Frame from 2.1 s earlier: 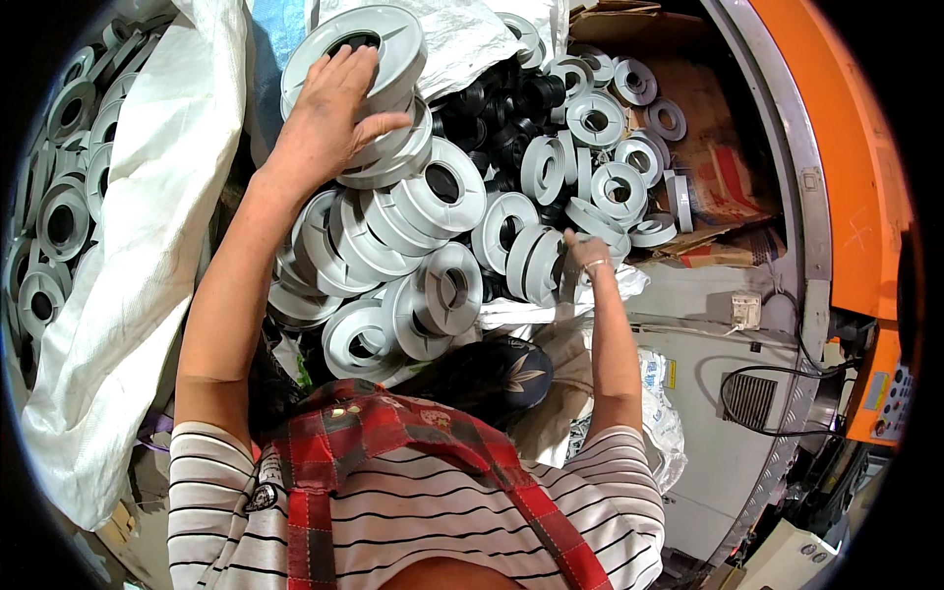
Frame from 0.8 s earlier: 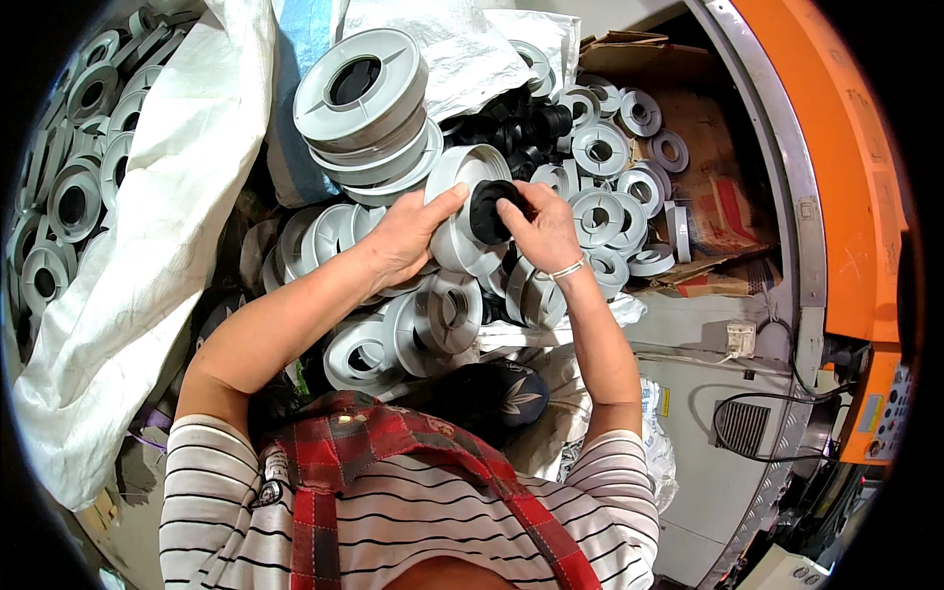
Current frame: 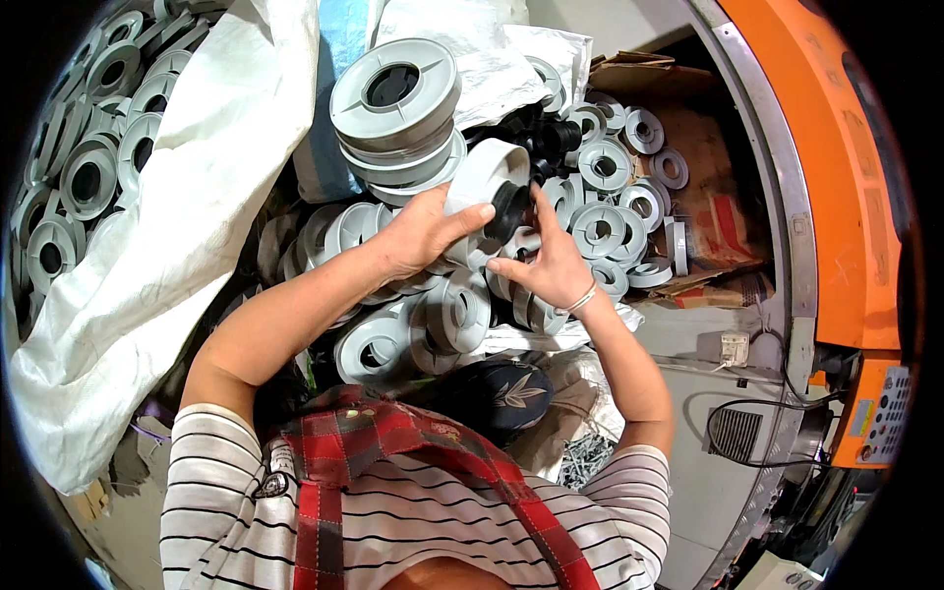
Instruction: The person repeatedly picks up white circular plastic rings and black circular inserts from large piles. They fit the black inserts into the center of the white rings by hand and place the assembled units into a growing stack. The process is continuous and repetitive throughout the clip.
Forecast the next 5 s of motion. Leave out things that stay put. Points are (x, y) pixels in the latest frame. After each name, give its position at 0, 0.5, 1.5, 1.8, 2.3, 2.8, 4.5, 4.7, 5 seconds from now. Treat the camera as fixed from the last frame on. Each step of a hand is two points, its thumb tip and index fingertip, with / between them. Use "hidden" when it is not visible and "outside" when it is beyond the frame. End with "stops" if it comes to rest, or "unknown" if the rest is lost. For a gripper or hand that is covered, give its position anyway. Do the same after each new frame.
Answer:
white plastic ring: (485, 201) (483, 185) (492, 190) (411, 46) (409, 64) hidden hidden hidden hidden
black threaded insert: (509, 211) (512, 206) (518, 200) (400, 26) (401, 52) hidden hidden hidden hidden
stack of white rings with inserts: (398, 115) (398, 115) (398, 115) (398, 115) (439, 157) hidden hidden hidden hidden
left hand: (493, 213)/(499, 204) (488, 215)/(491, 207) (489, 240)/(493, 191) (422, 132)/(417, 45) (439, 148)/(432, 67) unknown
right hand: (502, 243)/(516, 217) (497, 241)/(518, 197) (510, 214)/(492, 211) (479, 158)/(472, 171) (487, 177)/(487, 171) outside unknown

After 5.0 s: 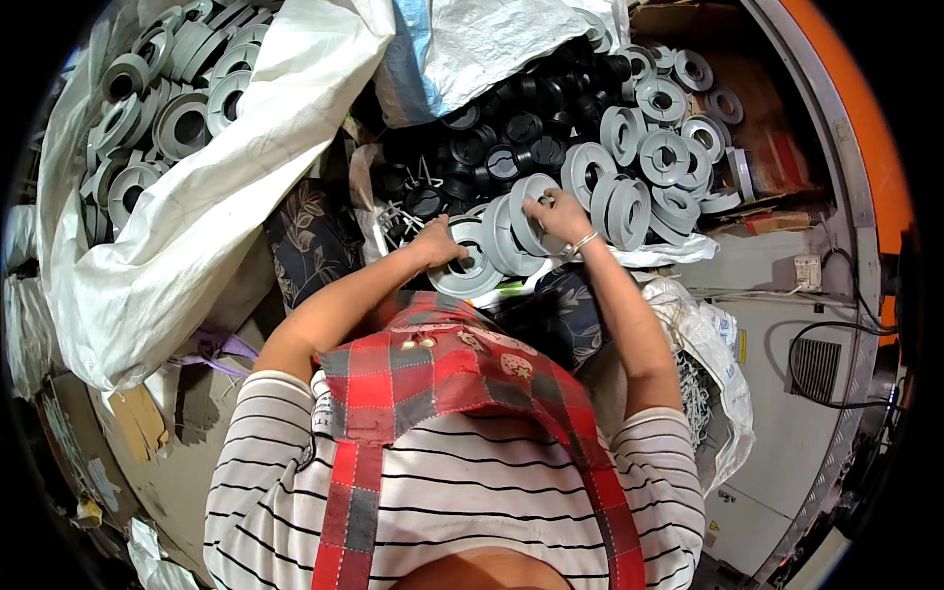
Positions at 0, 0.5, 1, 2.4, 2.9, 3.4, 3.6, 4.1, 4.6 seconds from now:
white plastic ring: (510, 236) (511, 231) (503, 131) (522, 99) (492, 91) stops
black threaded insert: hidden (546, 151) (540, 130) (510, 135) (439, 138) stops
white plastic ring: (466, 260) (465, 246) (465, 246) (465, 246) (456, 257) (471, 227) (476, 138) (477, 120) (492, 110)
black threaded insert: hidden hidden hidden hidden (530, 154) (546, 132) (526, 137) (511, 135) (515, 149)
white plastic ring: (538, 214) (557, 205) stops
left hand: (463, 252)/(441, 221) (501, 258)/(520, 248) (495, 153)/(482, 149) (488, 150)/(476, 128) (454, 237)/(460, 201) (442, 272)/(445, 238) (474, 166)/(473, 155) (440, 126)/(452, 125) (452, 132)/(431, 111)
right hand: (524, 203)/(549, 192) (538, 160)/(556, 151) (539, 139)/(549, 138) (518, 135)/(502, 168) (524, 165)/(534, 156) (554, 131)/(547, 142) (537, 133)/(538, 133) (497, 158)/(525, 125) (490, 162)/(508, 135)

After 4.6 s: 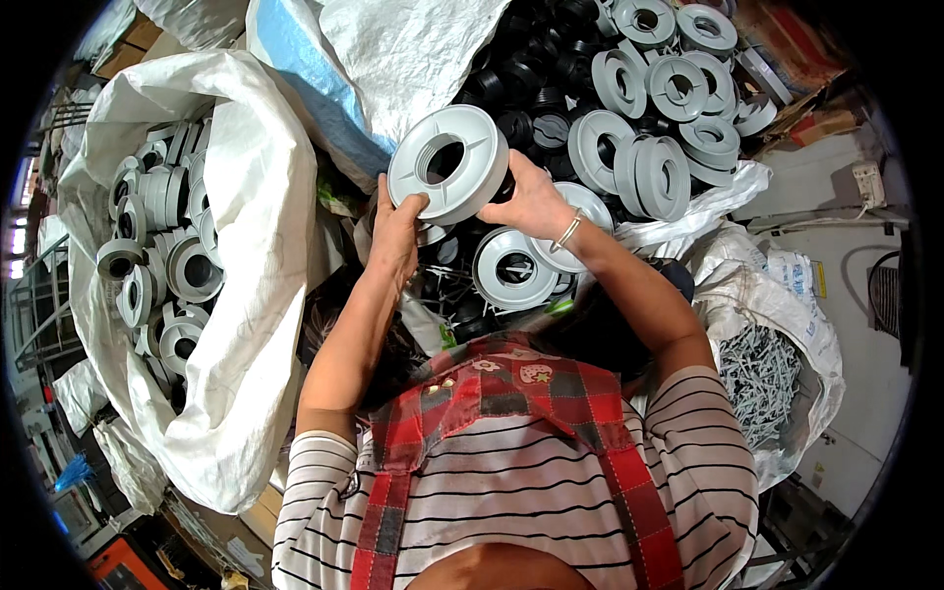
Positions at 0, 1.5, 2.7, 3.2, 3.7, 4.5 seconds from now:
white plastic ring: (447, 162) (434, 247) (415, 291) stops
black threaded insert: (499, 186) (434, 246) (422, 287) stops
white plastic ring: (516, 268) (516, 268) (444, 194) (424, 185) (408, 230) (412, 222)
black threaded insert: hidden (497, 209) (474, 185) (458, 180) (416, 235) (426, 228)
white plastic ring: (571, 226) (571, 226) (571, 226) (571, 226) (571, 226) (512, 215)
left hand: (425, 194)/(398, 169) (443, 299)/(443, 239) (436, 182)/(455, 181) (447, 201)/(441, 182) (477, 283)/(497, 226) (539, 244)/(512, 227)
right hand: (482, 204)/(490, 161) (509, 239)/(511, 218) (487, 213)/(476, 150) (479, 195)/(505, 223) (553, 189)/(555, 187) (535, 145)/(539, 133)

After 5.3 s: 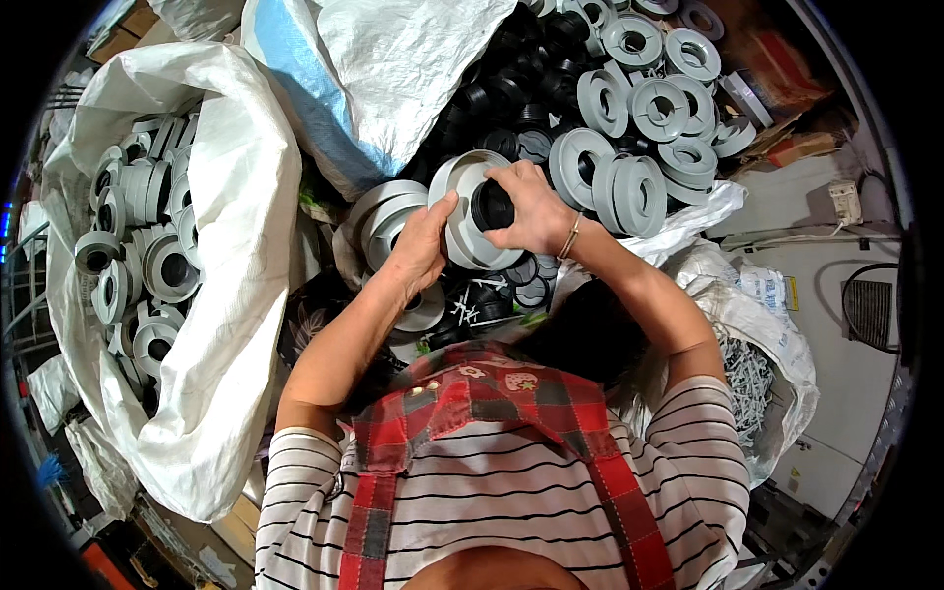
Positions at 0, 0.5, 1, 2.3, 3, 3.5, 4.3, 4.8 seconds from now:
white plastic ring: (474, 209) (474, 203) (493, 289) (493, 289) hidden hidden hidden hidden
black threaded insert: (494, 205) (497, 207) (493, 289) (493, 289) hidden hidden hidden hidden
white plastic ring: (581, 167) (581, 167) (522, 184) (476, 208) (496, 271) (498, 298) stops
black threaded insert: hidden hidden hidden (498, 207) (493, 269) (498, 300) stops
white plastic ring: (640, 195) (640, 195) (640, 195) (640, 195) (645, 191) (440, 189) (484, 215) (491, 251)
black threaded insert: hidden hidden hidden hidden hidden (545, 178) (505, 218) (488, 252)
left hand: (450, 192)/(472, 201) (474, 220)/(469, 209) (455, 205)/(437, 189) (458, 199)/(476, 199) (504, 287)/(491, 231) (435, 181)/(442, 190) (463, 206)/(483, 208) (502, 295)/(495, 251)
right hand: (494, 235)/(493, 175) (500, 199)/(516, 227) (535, 182)/(525, 175) (502, 240)/(493, 172) (610, 196)/(634, 178) (542, 192)/(543, 179) (509, 248)/(495, 187) (587, 203)/(610, 176)

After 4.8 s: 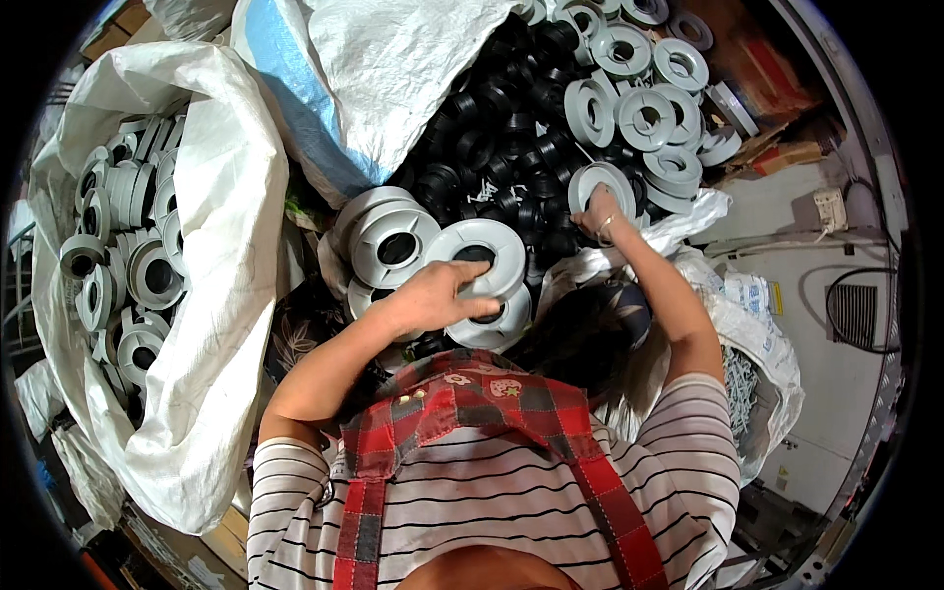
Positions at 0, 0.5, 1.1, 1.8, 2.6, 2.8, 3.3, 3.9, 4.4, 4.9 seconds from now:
black threaded insert: (474, 261) (487, 247) stops
white plastic ring: (602, 196) (435, 194) (451, 198) (458, 216) (455, 206) (457, 211) hidden hidden (499, 197) (499, 197)
black threaded insert: hidden hidden (470, 192) (478, 217) (456, 199) (460, 203) hidden hidden hidden hidden
white plastic ring: (590, 112) (590, 112) (590, 112) (590, 112) (587, 107) (582, 112) (444, 169) (458, 205) (466, 169) (485, 167)
black threaded insert: hidden hidden hidden hidden hidden hidden (508, 181) (489, 207) (447, 175) (465, 189)
left hand: (489, 305)/(481, 261) (422, 185)/(428, 192) (428, 181)/(449, 188) (432, 187)/(455, 199) (486, 257)/(477, 203) (475, 222)/(464, 195) (437, 173)/(451, 174) (446, 190)/(468, 193) (473, 248)/(460, 183) (478, 228)/(476, 191)
right hand: (572, 211)/(594, 184) (533, 150)/(542, 129) (463, 211)/(479, 177) (483, 242)/(464, 191) (555, 151)/(568, 135) (553, 154)/(562, 141) (512, 217)/(513, 186) (505, 235)/(472, 178) (569, 176)/(586, 139) (661, 198)/(657, 164)

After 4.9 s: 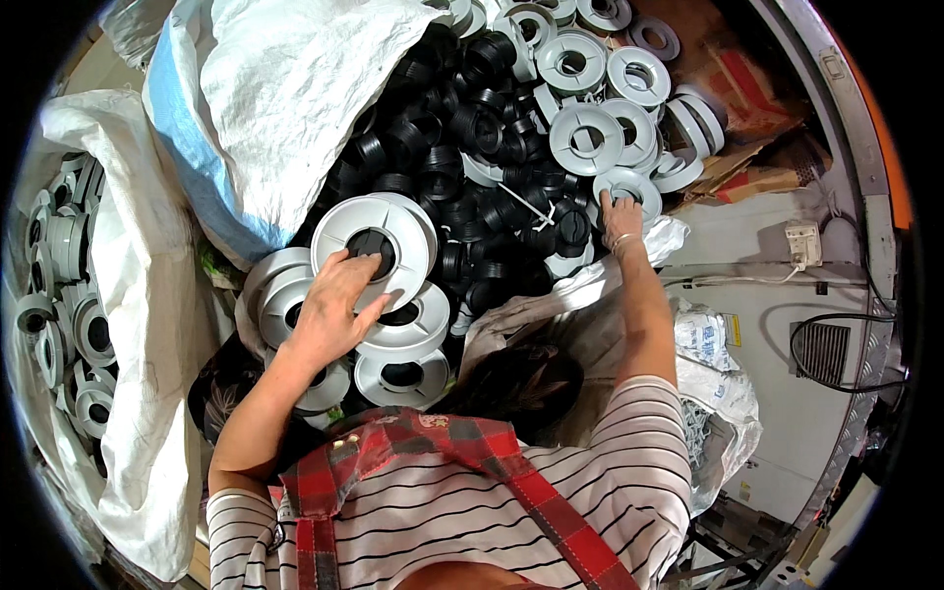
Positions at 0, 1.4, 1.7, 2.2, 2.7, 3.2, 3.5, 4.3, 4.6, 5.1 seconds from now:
white plastic ring: (369, 252) (289, 294) stops
white plastic ring: (627, 196) (258, 244) (307, 254) (336, 293) (335, 255) (353, 276) (360, 298) (389, 321) (397, 316) (397, 316)
black threaded insert: hidden (407, 142) (356, 226) (374, 277) (389, 237) (388, 275) (384, 296) (394, 316) (398, 308) (398, 308)
white plastic ring: hidden (453, 250) (453, 250) (453, 250) (453, 250) (453, 250) (453, 250) (499, 219) (463, 200) (249, 227)
left hand: (383, 299)/(378, 259) (280, 234)/(301, 233) (297, 245)/(329, 225) (318, 269)/(354, 265) (354, 302)/(362, 271) (350, 293)/(368, 277) (345, 288)/(369, 284) (405, 377)/(405, 312) (384, 314)/(395, 256) (259, 229)/(265, 216)
right hand: (611, 228)/(607, 191) (400, 158)/(422, 139) (364, 257)/(358, 197) (410, 298)/(343, 262) (379, 284)/(390, 214) (413, 297)/(361, 261) (400, 305)/(364, 291) (512, 219)/(545, 187) (479, 200)/(499, 168) (462, 153)/(462, 145)

